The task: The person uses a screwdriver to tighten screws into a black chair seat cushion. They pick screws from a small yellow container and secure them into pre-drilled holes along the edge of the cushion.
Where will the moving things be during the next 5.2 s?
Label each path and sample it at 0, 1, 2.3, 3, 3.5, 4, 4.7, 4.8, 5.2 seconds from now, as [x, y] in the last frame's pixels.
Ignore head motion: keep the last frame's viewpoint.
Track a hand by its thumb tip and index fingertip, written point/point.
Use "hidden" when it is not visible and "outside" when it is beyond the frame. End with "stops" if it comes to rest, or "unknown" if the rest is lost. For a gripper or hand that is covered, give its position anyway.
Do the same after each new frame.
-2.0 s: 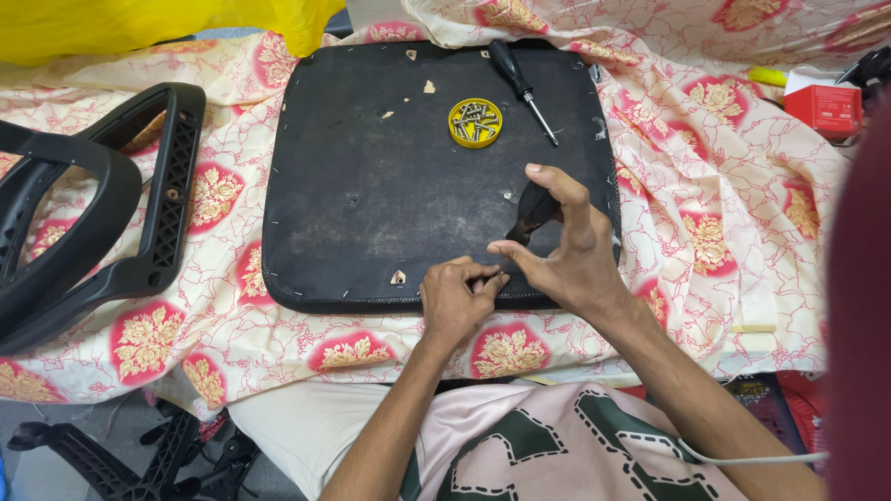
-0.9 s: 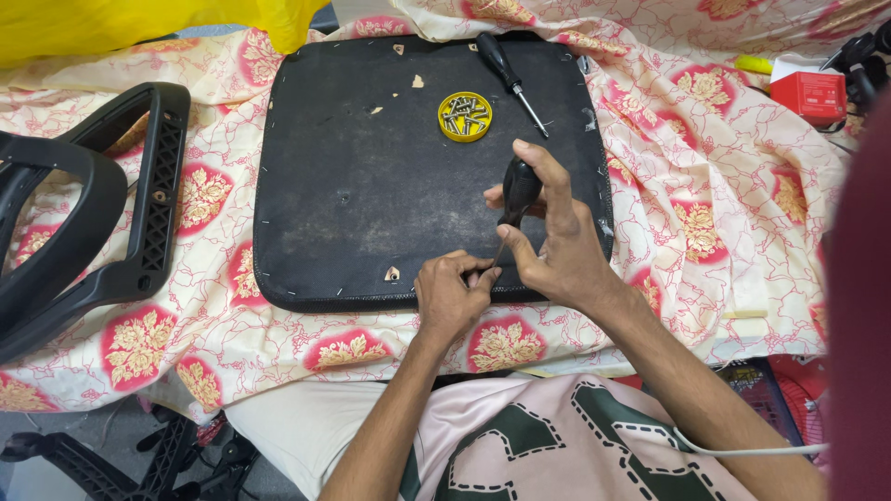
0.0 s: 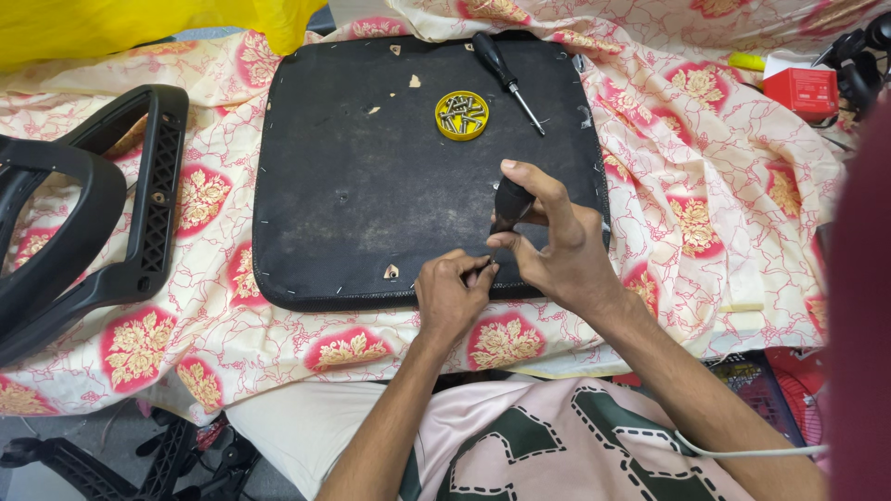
large black-handled screwdriver: [504, 220] [494, 212] [487, 220] [495, 215] [486, 223] [496, 217] [513, 216] [512, 220] [553, 233]
left hand: [494, 269]/[488, 260] [497, 273]/[490, 264] [496, 273]/[492, 269] [493, 272]/[490, 269] [499, 270]/[488, 271] [500, 272]/[490, 269] [497, 273]/[490, 261] [493, 280]/[488, 268] [498, 397]/[473, 410]
right hand: [494, 236]/[510, 167] [479, 229]/[495, 153] [474, 223]/[475, 188] [466, 151]/[481, 204] [461, 172]/[455, 200] [481, 143]/[476, 208] [508, 119]/[517, 174] [501, 132]/[513, 183] [574, 141]/[575, 197]

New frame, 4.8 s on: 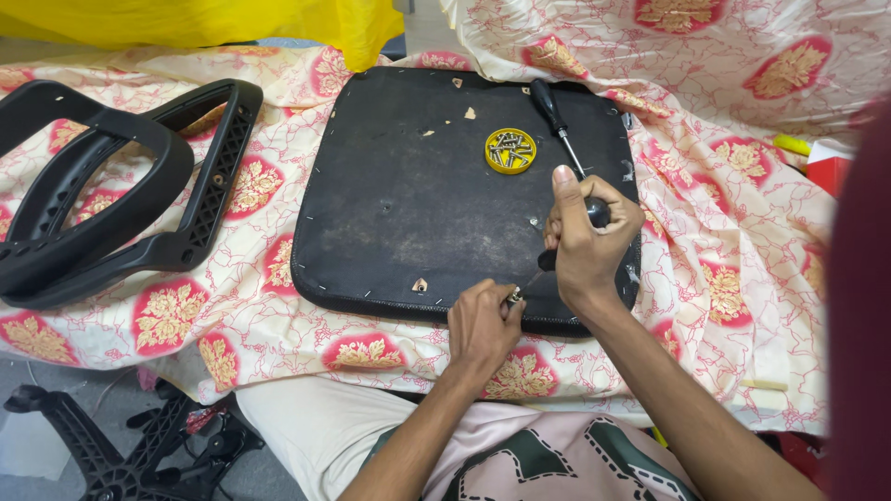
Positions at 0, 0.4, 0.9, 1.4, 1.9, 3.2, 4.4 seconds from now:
large black-handled screwdriver: [558, 250] [594, 270] [625, 284] [673, 348] hidden [820, 422] [568, 221]
left hand: [519, 306]/[516, 293] [500, 424]/[471, 432] [491, 458]/[461, 452] [486, 470]/[462, 455] [387, 436]/[374, 438] [381, 372]/[371, 335] [447, 325]/[440, 263]
right hand: [565, 168]/[566, 217] [630, 189]/[621, 241] [638, 200]/[634, 244] [589, 319]/[612, 353] outside [711, 363]/[704, 363] [574, 195]/[609, 181]

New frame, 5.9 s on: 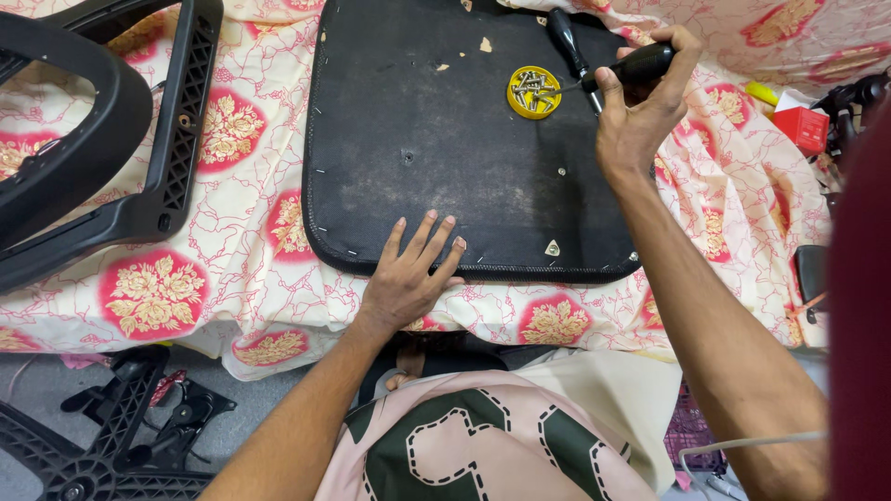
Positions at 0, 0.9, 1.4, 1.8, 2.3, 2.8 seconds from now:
large black-handled screwdriver: [603, 78] [596, 86] [639, 93] [584, 92] [551, 96] [567, 200]
left hand: [464, 285]/[460, 243] [465, 269]/[456, 239] [468, 265]/[457, 241] [473, 256]/[456, 239] [471, 259]/[452, 237] [460, 253]/[456, 226]
right hand: [600, 73]/[654, 42] [588, 79]/[645, 58] [641, 94]/[714, 69] [552, 89]/[569, 81] [523, 97]/[543, 85] [518, 163]/[523, 168]

